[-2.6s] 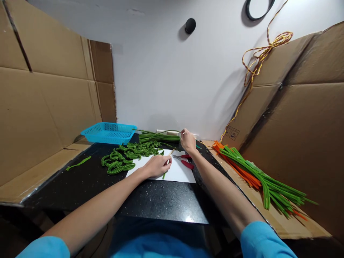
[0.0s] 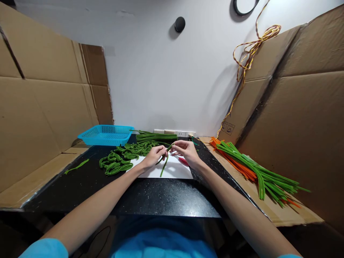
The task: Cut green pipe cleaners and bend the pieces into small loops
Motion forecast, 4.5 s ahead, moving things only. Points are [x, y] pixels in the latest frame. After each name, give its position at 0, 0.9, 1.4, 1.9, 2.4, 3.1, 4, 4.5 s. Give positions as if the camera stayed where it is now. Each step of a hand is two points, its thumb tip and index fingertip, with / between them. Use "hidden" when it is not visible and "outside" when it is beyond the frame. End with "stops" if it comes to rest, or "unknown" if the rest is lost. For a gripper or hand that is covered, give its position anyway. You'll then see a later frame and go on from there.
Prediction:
long dark green pipe cleaner: [163, 154] [162, 155] [162, 154] [164, 155] [164, 155] [170, 149] [173, 147] [174, 146]
right hand: [172, 147]/[172, 146] [186, 145]/[182, 144] [173, 148]/[169, 147] [171, 146]/[168, 149] [171, 146]/[168, 149] [182, 137]/[179, 141] [186, 134]/[183, 137] [187, 133]/[184, 136]

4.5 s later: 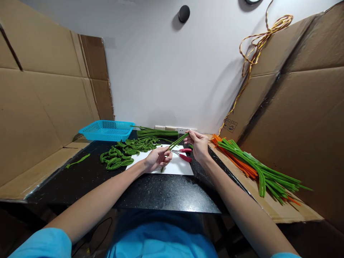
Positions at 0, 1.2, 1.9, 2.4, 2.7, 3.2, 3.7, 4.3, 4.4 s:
long dark green pipe cleaner: [176, 143] [175, 143] [178, 142] [178, 141] [178, 141] [174, 140] [165, 142] stops
left hand: [170, 146]/[165, 154] [169, 145]/[167, 156] [172, 145]/[165, 155] [172, 145]/[164, 155] [171, 145]/[165, 155] [167, 141]/[166, 148] [163, 138]/[159, 142] [166, 141]/[163, 147] [168, 142]/[165, 147]
right hand: [189, 130]/[186, 133] [187, 132]/[185, 135] [189, 130]/[186, 133] [190, 130]/[187, 133] [189, 130]/[186, 133] [185, 134]/[184, 138] [172, 147]/[171, 147] stops

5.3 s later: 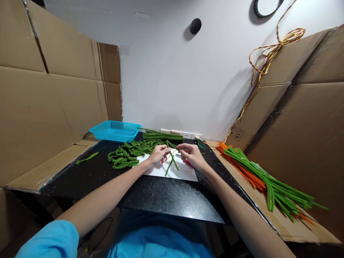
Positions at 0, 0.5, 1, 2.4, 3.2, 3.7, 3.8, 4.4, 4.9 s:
long dark green pipe cleaner: [171, 150] [172, 144] [173, 146] [172, 146] [173, 150] [173, 149] [174, 150] [178, 150] [179, 148]
left hand: [173, 147]/[167, 153] [170, 148]/[169, 147] [168, 143]/[169, 148] [167, 144]/[165, 149] [175, 155]/[175, 155] [176, 148]/[177, 156] [177, 149]/[178, 157] [177, 152]/[177, 158] [178, 151]/[176, 155]
right hand: [179, 151]/[176, 149] [182, 149]/[179, 148] [182, 150]/[177, 150] [181, 150]/[179, 149] [180, 148]/[179, 147] [182, 147]/[182, 140] [181, 147]/[181, 141] [182, 145]/[181, 146] [190, 141]/[185, 140]

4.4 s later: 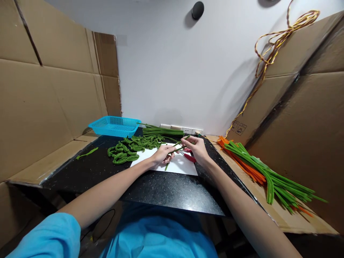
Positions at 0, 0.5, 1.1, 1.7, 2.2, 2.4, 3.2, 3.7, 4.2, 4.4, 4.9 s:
left hand: [177, 146]/[177, 152] [178, 145]/[176, 150] [176, 144]/[175, 149] [176, 143]/[173, 146] [175, 142]/[172, 144] [173, 141]/[171, 143] [175, 144]/[174, 146] [175, 143]/[172, 143] [175, 143]/[172, 145] [175, 143]/[173, 146] [176, 147]/[174, 147]
right hand: [182, 140]/[181, 141] [190, 135]/[186, 135] [179, 147]/[180, 144] [177, 147]/[175, 146] [176, 145]/[174, 148] [176, 146]/[175, 144] [177, 144]/[177, 145] [176, 143]/[175, 150] [175, 147]/[174, 147] [176, 147]/[174, 147] [176, 150]/[174, 151]

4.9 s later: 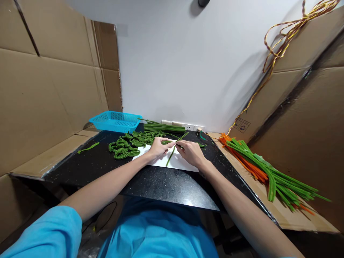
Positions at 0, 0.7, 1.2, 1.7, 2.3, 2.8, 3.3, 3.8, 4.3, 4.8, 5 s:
long dark green pipe cleaner: [176, 140] [176, 140] [175, 139] [171, 135] [173, 137] [173, 138] [173, 138] [174, 139] stops
left hand: [178, 143]/[176, 143] [178, 140]/[175, 141] [176, 139]/[173, 141] [170, 135]/[168, 136] [172, 136]/[169, 137] [173, 136]/[169, 139] [172, 136]/[169, 139] [175, 140]/[171, 143] [176, 142]/[174, 144] [171, 139]/[170, 141] [173, 140]/[171, 143]
right hand: [177, 146]/[176, 147] [179, 143]/[177, 146] [176, 145]/[176, 142] [196, 136]/[195, 129] [187, 140]/[183, 137] [181, 144]/[177, 138] [179, 143]/[175, 140] [180, 143]/[176, 141] [179, 147]/[174, 144] [182, 143]/[171, 139] [178, 147]/[169, 140]

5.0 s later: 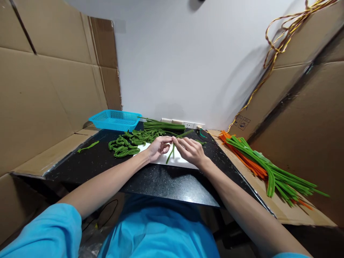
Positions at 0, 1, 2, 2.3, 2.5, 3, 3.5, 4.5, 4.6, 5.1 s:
right hand: [178, 145]/[169, 138] [179, 142]/[174, 138] [175, 138]/[177, 144] [174, 137]/[176, 145] [175, 137]/[176, 144] [181, 143]/[176, 140] [176, 140]/[176, 144] [178, 142]/[174, 141] [178, 143]/[174, 143] [174, 138]/[178, 144]

